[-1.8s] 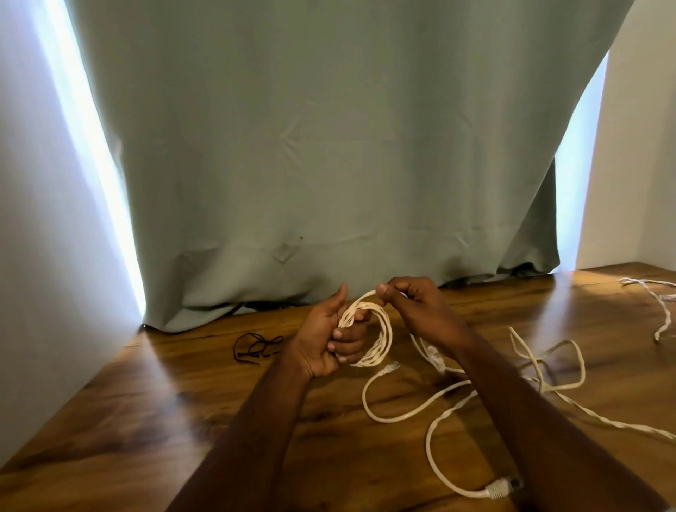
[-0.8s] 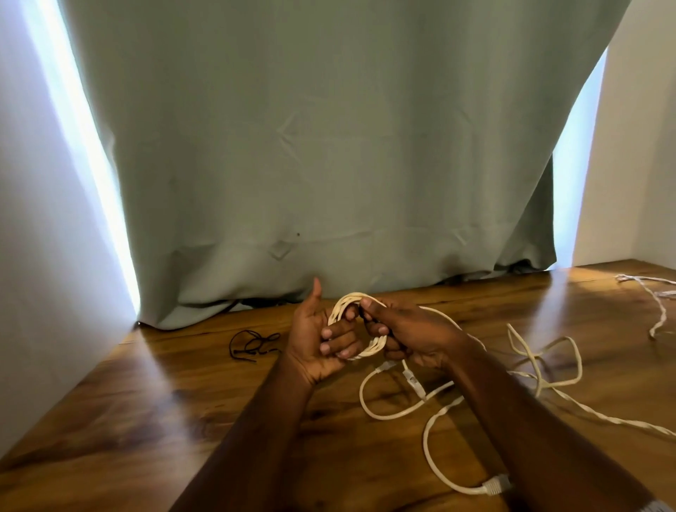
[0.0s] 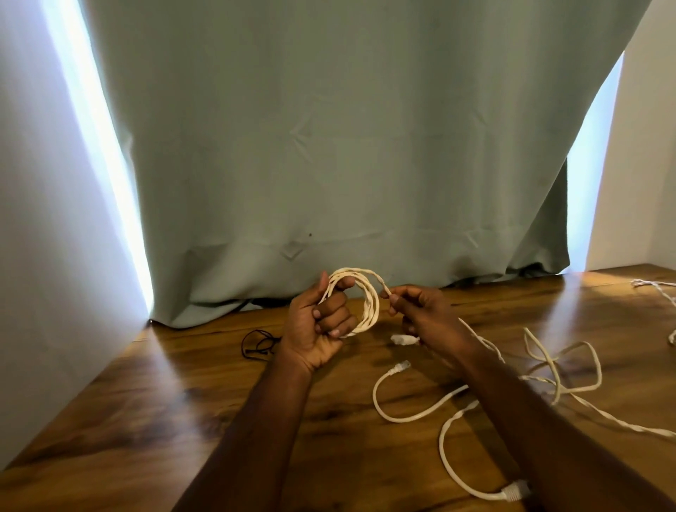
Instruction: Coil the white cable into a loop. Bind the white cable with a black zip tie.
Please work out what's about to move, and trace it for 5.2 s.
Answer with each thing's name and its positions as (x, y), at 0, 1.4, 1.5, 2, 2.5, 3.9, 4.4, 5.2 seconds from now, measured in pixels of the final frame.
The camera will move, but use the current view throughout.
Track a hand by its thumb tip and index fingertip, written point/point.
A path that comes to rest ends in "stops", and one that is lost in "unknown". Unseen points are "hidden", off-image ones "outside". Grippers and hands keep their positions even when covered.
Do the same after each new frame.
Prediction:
white network cable: (354, 301) (332, 302) (343, 301) (366, 314) (371, 325) (250, 338) (239, 341) (264, 340)
black zip tie: (268, 344) (268, 344) (268, 344) (268, 344) (268, 344) (268, 344) (269, 341) (308, 289)
left hand: (327, 275)/(357, 283) (338, 290)/(341, 301) (352, 293)/(356, 305) (368, 293)/(380, 324) (358, 287)/(378, 334) (229, 314)/(236, 321) (215, 323)/(224, 327) (246, 309)/(257, 312)
right hand: (393, 297)/(380, 295) (346, 341)/(343, 347) (348, 323)/(350, 340) (373, 290)/(375, 313) (368, 294)/(370, 302) (290, 295)/(289, 317) (282, 336)/(279, 334) (315, 308)/(307, 311)

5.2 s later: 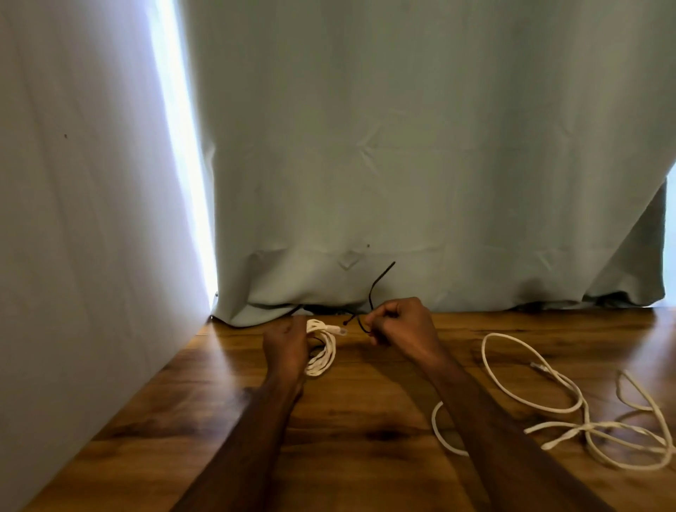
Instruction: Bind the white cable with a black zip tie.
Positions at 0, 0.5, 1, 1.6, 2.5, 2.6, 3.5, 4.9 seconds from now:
white network cable: (320, 347) (353, 361) (352, 360) (326, 343) (342, 339) (330, 338) (351, 327) (372, 366)
black zip tie: (371, 301) (372, 309) (354, 307) (340, 335) (369, 353) (363, 353) (347, 349) (379, 312)
left hand: (305, 315)/(314, 319) (356, 326)/(361, 321) (355, 325)/(359, 329) (322, 310)/(325, 311) (332, 304)/(336, 316) (311, 302)/(319, 317) (340, 305)/(349, 308) (372, 334)/(379, 343)
right hand: (374, 320)/(366, 323) (364, 325)/(370, 325) (365, 335)/(370, 331) (356, 350)/(362, 345) (367, 328)/(365, 333) (359, 333)/(361, 339) (349, 329)/(344, 333) (403, 278)/(405, 269)

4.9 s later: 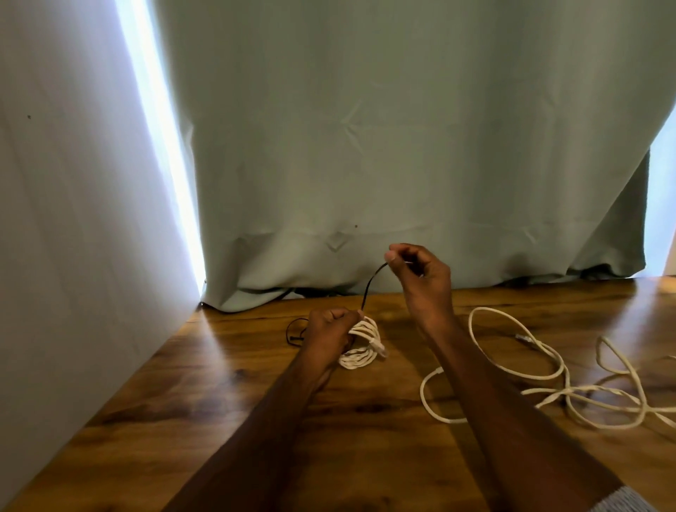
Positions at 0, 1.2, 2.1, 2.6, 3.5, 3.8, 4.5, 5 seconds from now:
white network cable: (361, 343) (345, 352) (344, 351) (355, 333) (368, 335) (376, 341) (341, 347) (330, 324)
black zip tie: (367, 290) (349, 336) (342, 318) (370, 283) (378, 284) (383, 287) (336, 328) (324, 310)
left hand: (360, 312)/(368, 321) (344, 318)/(350, 324) (337, 321)/(340, 324) (355, 293)/(360, 300) (368, 307)/(371, 305) (378, 312)/(381, 313) (330, 310)/(335, 311) (323, 299)/(326, 302)
right hand: (390, 256)/(391, 247) (350, 332)/(341, 324) (339, 316)/(337, 318) (359, 288)/(356, 291) (367, 285)/(371, 292) (374, 288)/(379, 297) (329, 322)/(322, 320) (325, 324)/(313, 326)

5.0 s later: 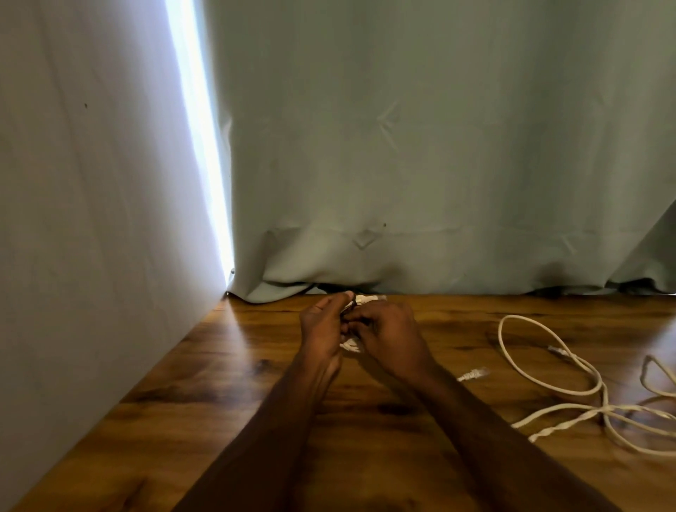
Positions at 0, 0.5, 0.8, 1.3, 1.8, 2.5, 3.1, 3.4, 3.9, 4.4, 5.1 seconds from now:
white network cable: (357, 322) (367, 316) (375, 321) (376, 327) (375, 331) (379, 343) (364, 330) (368, 335) (365, 333) (368, 328) (372, 328)
black zip tie: (352, 307) (356, 304) (364, 315) (369, 290) (381, 294) (379, 301) (359, 311) (363, 314) (362, 315) (360, 318) (367, 314)
left hand: (351, 296)/(354, 300) (359, 294)/(363, 298) (363, 292)/(368, 295) (373, 293)/(370, 311) (369, 300)/(373, 303) (372, 311)/(379, 318) (355, 301)/(361, 303) (359, 305)/(363, 307) (355, 302)/(362, 305) (355, 296)/(360, 305) (362, 296)/(368, 303)
right hand: (353, 321)/(341, 323) (361, 315)/(383, 314) (390, 308)/(367, 312) (404, 280)/(366, 319) (384, 297)/(377, 289) (380, 290)/(372, 290) (360, 325)/(351, 320) (367, 330)/(358, 319) (366, 324)/(357, 322) (362, 319)/(354, 317) (369, 321)/(361, 316)

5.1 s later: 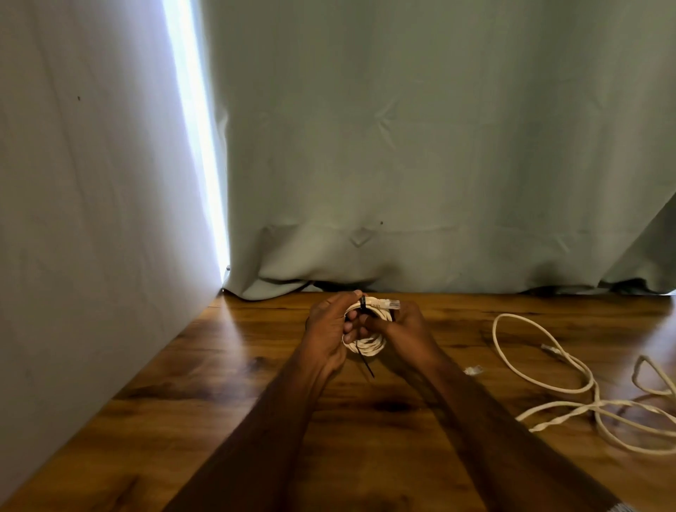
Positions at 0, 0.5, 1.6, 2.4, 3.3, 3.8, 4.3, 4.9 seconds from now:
white network cable: (368, 326) (377, 339) (383, 346) (366, 346) (374, 345) (369, 339) (370, 338) (378, 343)
black zip tie: (362, 312) (373, 319) (389, 303) (361, 328) (372, 326) (367, 315) (372, 315) (379, 314)
left hand: (358, 294)/(364, 301) (371, 305)/(375, 312) (378, 309)/(385, 321) (356, 311)/(359, 319) (365, 311)/(371, 314) (363, 303)/(368, 313) (366, 303)/(371, 311) (372, 309)/(378, 315)
right hand: (364, 319)/(356, 314) (383, 311)/(369, 309) (384, 301)/(387, 305) (364, 325)/(359, 316) (376, 333)/(376, 321) (369, 327)/(362, 323) (381, 308)/(369, 312) (373, 316)/(382, 309)

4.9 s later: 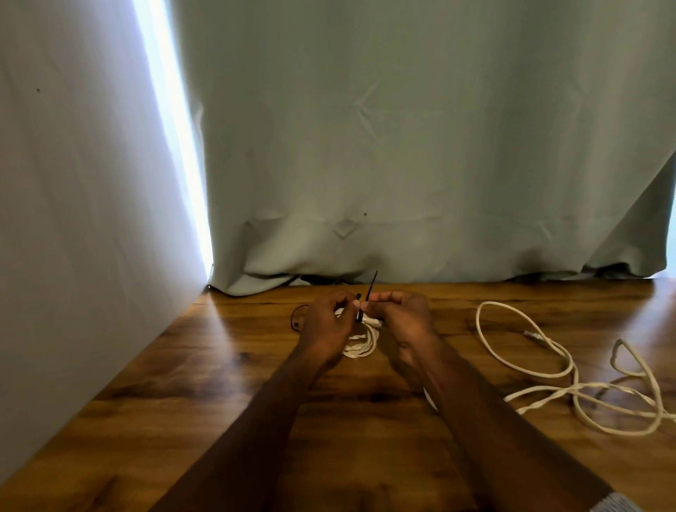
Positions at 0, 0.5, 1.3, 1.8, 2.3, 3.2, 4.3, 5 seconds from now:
white network cable: (361, 335) (368, 333) (378, 341) (379, 336) (379, 335) (376, 336) (373, 337) (384, 328)
black zip tie: (362, 305) (369, 285) (376, 294) (374, 295) (373, 295) (368, 295) (367, 291) (383, 284)
left hand: (355, 300)/(361, 307) (363, 291)/(361, 302) (370, 299)/(379, 309) (368, 292)/(380, 302) (368, 290)/(380, 300) (365, 291)/(377, 301) (365, 291)/(368, 301) (378, 304)/(386, 299)
right hand: (356, 308)/(365, 300) (365, 293)/(365, 294) (376, 282)/(377, 275) (379, 287)/(375, 282) (376, 287)/(374, 281) (374, 290)/(370, 285) (368, 278)/(368, 281) (397, 255)/(392, 256)

